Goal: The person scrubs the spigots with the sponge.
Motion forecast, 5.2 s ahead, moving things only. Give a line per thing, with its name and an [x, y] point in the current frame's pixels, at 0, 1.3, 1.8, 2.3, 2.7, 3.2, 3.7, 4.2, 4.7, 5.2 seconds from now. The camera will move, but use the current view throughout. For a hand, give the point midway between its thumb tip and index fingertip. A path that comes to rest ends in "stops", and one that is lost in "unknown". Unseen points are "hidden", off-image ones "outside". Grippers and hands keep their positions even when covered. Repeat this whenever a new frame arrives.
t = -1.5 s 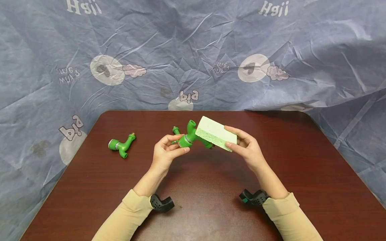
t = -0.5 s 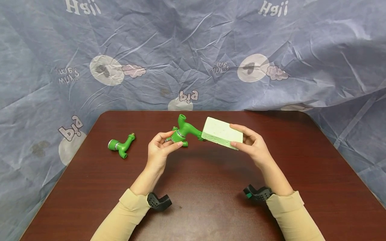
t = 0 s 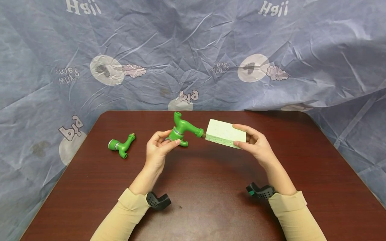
light green sponge: [226, 134] [225, 131] [222, 132] [210, 142] [210, 143] [213, 140] [217, 133] [215, 137] [214, 139] [214, 140]
green spigot: [182, 127] [183, 139] [181, 135] [186, 137] [186, 137] [188, 139] [187, 137] [189, 139] [190, 139] [185, 137]
left hand: [180, 137] [184, 140] [179, 137] [185, 145] [184, 145] [187, 145] [187, 140] [190, 142] [191, 142] [186, 139]
right hand: [238, 135] [238, 134] [234, 135] [222, 143] [222, 145] [225, 139] [229, 137] [227, 138] stops

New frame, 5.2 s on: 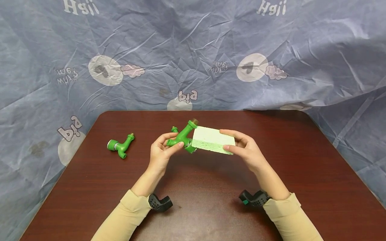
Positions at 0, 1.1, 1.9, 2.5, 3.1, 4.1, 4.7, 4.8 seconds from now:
light green sponge: [213, 140] [222, 127] [208, 141] [208, 143] [219, 136] stops
green spigot: [183, 137] [187, 140] [185, 138] [184, 140] [169, 134] [151, 137] [150, 142] [150, 142]
left hand: [185, 139] [187, 144] [188, 143] [188, 145] [172, 134] [152, 132] [151, 136] [151, 137]
right hand: [226, 140] [233, 131] [220, 142] [220, 145] [231, 137] stops

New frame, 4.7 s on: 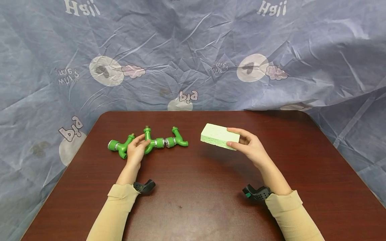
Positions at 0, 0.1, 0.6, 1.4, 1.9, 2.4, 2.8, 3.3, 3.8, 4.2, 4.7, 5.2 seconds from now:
light green sponge: [220, 137] [220, 137] [220, 136] [220, 136] [219, 137] [218, 137] [219, 136] [215, 136] [213, 139] [218, 133] [220, 130] [223, 131]
green spigot: [178, 139] [178, 139] [178, 139] [178, 139] [178, 139] [177, 140] [189, 137] [200, 145] [205, 150] [203, 146] [204, 146] [196, 139]
left hand: [151, 137] [152, 137] [149, 140] [163, 137] [173, 140] [176, 142] [185, 140] [195, 144] [199, 147] [197, 145] [197, 146] [190, 140]

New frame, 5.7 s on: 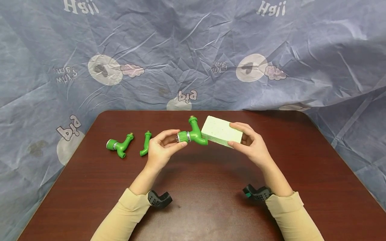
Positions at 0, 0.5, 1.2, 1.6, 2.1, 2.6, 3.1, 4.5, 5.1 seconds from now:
light green sponge: [221, 132] [222, 130] [220, 133] [218, 134] [216, 136] [211, 138] [213, 134] [210, 140] [213, 135]
green spigot: [195, 135] [196, 140] [187, 148] [187, 149] [189, 150] [189, 151] [190, 151] [186, 147] [189, 144]
left hand: [187, 138] [189, 139] [190, 140] [192, 142] [194, 143] [196, 147] [196, 147] [189, 142] [187, 139]
right hand: [234, 134] [235, 133] [233, 136] [231, 137] [229, 138] [224, 142] [224, 139] [223, 141] [225, 139]

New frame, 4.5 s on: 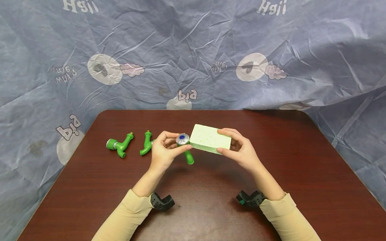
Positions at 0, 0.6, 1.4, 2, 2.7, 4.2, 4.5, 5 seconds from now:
light green sponge: [210, 139] [213, 135] [213, 134] [216, 130] [219, 128] [217, 129] [218, 130] [211, 136]
green spigot: [186, 147] [190, 144] [192, 141] [190, 139] [191, 139] [191, 137] [191, 138] [193, 148]
right hand: [223, 141] [225, 138] [226, 138] [228, 135] [230, 133] [231, 136] [230, 136] [225, 140]

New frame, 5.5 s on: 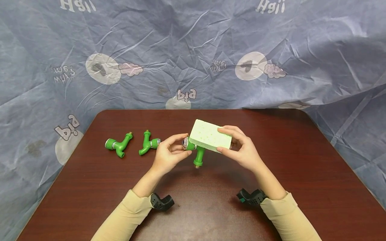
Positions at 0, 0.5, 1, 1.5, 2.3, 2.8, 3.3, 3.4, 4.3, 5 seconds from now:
green spigot: [197, 149] [201, 147] [200, 145] [198, 150] [192, 136] [191, 135] [192, 133] [191, 133] [192, 141] [192, 144]
left hand: [194, 145] [194, 146] [194, 146] [192, 144] [188, 141] [188, 140] [186, 139] [185, 138] [189, 141] [192, 142]
right hand: [223, 140] [226, 137] [224, 137] [221, 142] [227, 136] [227, 137] [229, 135] [230, 136] [224, 138] [224, 137]

